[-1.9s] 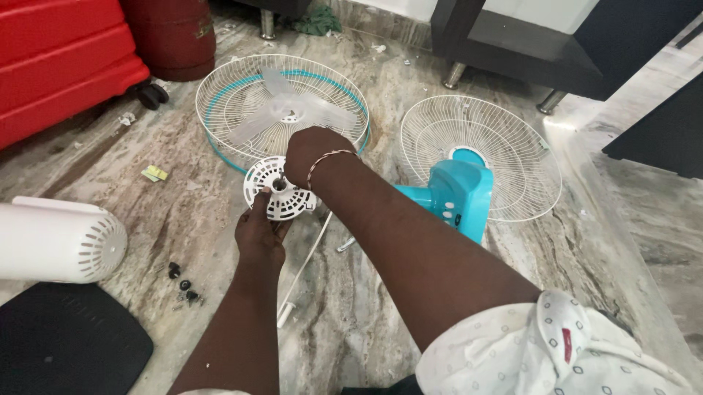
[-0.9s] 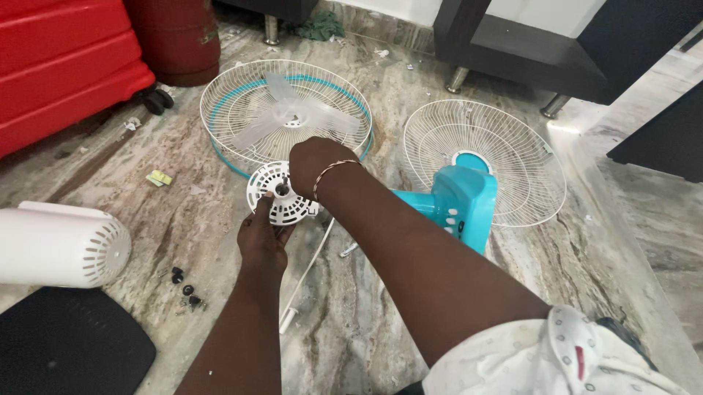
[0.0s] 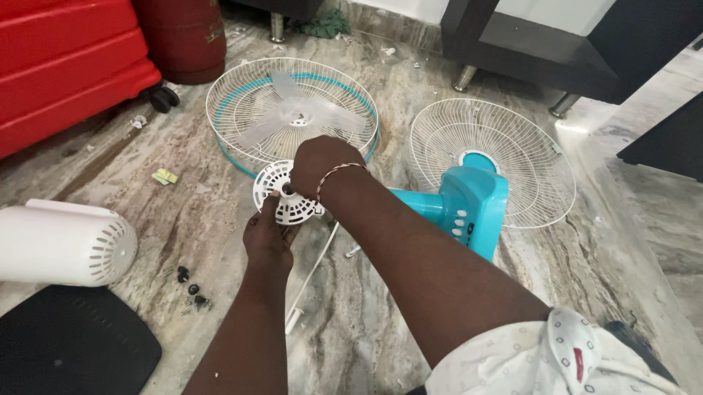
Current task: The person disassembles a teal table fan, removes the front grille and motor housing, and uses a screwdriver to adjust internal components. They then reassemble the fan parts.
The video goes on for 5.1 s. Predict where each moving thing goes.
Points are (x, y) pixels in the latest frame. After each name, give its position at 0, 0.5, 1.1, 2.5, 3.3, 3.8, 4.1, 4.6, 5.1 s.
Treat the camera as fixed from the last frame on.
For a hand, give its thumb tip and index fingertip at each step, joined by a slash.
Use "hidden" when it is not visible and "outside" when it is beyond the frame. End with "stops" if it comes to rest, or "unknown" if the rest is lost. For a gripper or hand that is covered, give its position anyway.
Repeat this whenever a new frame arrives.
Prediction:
right hand: (298, 178)/(312, 175) (301, 165)/(309, 161) (305, 181)/(315, 169) (303, 181)/(314, 175) (303, 182)/(310, 169) (317, 188)/(318, 176) (296, 189)/(309, 175) (297, 174)/(308, 186) (328, 148)/(316, 149)

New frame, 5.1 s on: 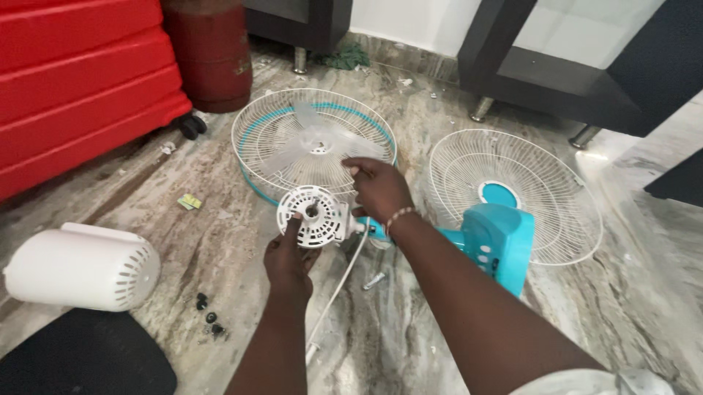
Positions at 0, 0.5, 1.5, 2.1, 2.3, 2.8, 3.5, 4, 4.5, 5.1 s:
teal fan body with white motor head: (461, 240) (442, 245) (434, 240) (432, 243) stops
yellow-handled screwdriver: hidden (319, 187) (317, 205) (312, 206) (311, 203) (316, 195) (313, 196) stops
left hand: (295, 218)/(295, 228) (285, 217)/(299, 224) (275, 226)/(297, 222) (266, 225)/(277, 240) (222, 254)/(216, 260) (217, 326)/(216, 324) (275, 259)/(263, 253) (283, 219)/(277, 210) (289, 212)/(287, 209) (290, 224)/(289, 212)
right hand: (349, 180)/(338, 180) (302, 229)/(312, 201) (305, 244)/(306, 214) (310, 240)/(307, 219) (307, 239)/(306, 220) (307, 234)/(310, 212) (309, 234)/(310, 213) stops

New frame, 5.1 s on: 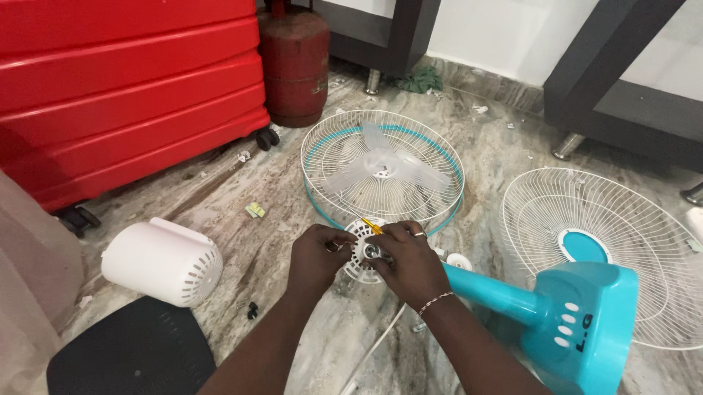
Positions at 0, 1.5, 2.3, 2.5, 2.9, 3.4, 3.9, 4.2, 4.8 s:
teal fan body with white motor head: (510, 301) (509, 303) (512, 304) (510, 305) (515, 304) (523, 310) (535, 319) stops
yellow-handled screwdriver: (375, 228) (376, 227) (376, 229) (377, 228) (379, 234) (390, 231) (399, 222) (398, 208) (373, 217)
left hand: (351, 250)/(352, 238) (352, 244)/(337, 234) (360, 241)/(339, 235) (357, 243)/(345, 232) (357, 250)/(360, 238) (372, 260)/(363, 232) (376, 252)/(373, 237) (379, 255)/(374, 241) (380, 258)/(376, 243)
right hand: (375, 263)/(370, 242) (372, 261)/(370, 240) (374, 262)/(371, 241) (374, 261)/(372, 241) (380, 267)/(376, 246) (387, 268)/(383, 244) (401, 256)/(394, 236) (388, 241)/(392, 234) (379, 250)/(384, 240)

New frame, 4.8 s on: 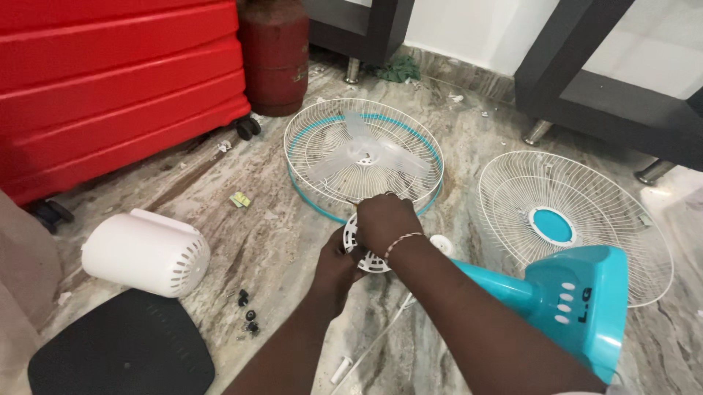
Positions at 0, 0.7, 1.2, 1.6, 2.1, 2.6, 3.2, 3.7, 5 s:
teal fan body with white motor head: (507, 292) (522, 291) (527, 290) (529, 287) (536, 286) (539, 287) (557, 276) (552, 279) (551, 279)
yellow-handled screwdriver: (358, 203) (365, 206) (364, 204) (360, 203) (363, 201) (370, 200) (374, 218) (371, 225) (367, 226)
right hand: (364, 234)/(369, 225) (364, 234)/(372, 229) (364, 237)/(372, 230) (362, 240)/(369, 231) (366, 243)/(368, 230) (375, 229)/(368, 227) (382, 224)/(377, 213) (378, 220)/(378, 218) (372, 222)/(381, 216)

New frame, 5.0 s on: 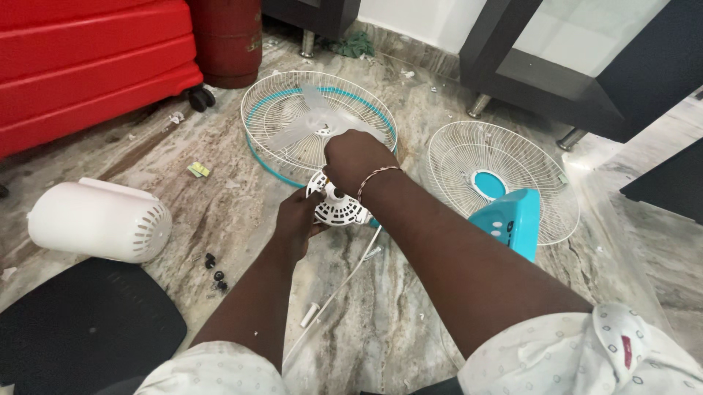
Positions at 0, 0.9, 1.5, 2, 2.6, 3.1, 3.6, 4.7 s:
teal fan body with white motor head: (483, 221) (483, 226) (483, 227) (492, 218) (493, 219) (496, 218) (498, 222) (486, 230)
yellow-handled screwdriver: (325, 178) hidden hidden hidden hidden (315, 152) (307, 149) (316, 141)
right hand: (329, 174)/(337, 169) (320, 173)/(325, 162) (312, 167)/(321, 163) (335, 182)/(330, 160) (321, 172)/(324, 163) (310, 163)/(318, 149) (301, 159)/(304, 147) (309, 152)/(317, 137)

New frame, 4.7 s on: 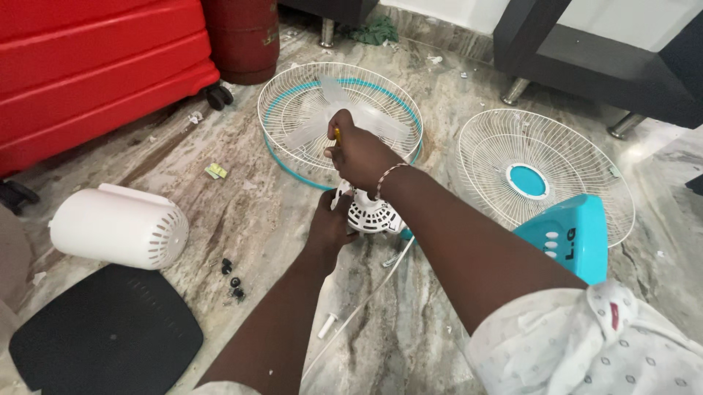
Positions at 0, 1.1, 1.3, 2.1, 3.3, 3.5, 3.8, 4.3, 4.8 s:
teal fan body with white motor head: (527, 236) (517, 240) (514, 239) (519, 236) (517, 238) (517, 239) (522, 237) (519, 248) (513, 251)
yellow-handled screwdriver: (337, 140) (346, 173) (344, 172) (352, 171) (354, 161) (356, 159) (362, 143) (376, 136) (374, 144)
right hand: (330, 152)/(338, 136) (346, 194)/(360, 185) (345, 196)/(359, 188) (353, 186)/(355, 171) (356, 180)/(368, 182) (354, 175)/(365, 175) (361, 147)/(371, 150) (371, 137)/(379, 100) (368, 145)/(379, 114)

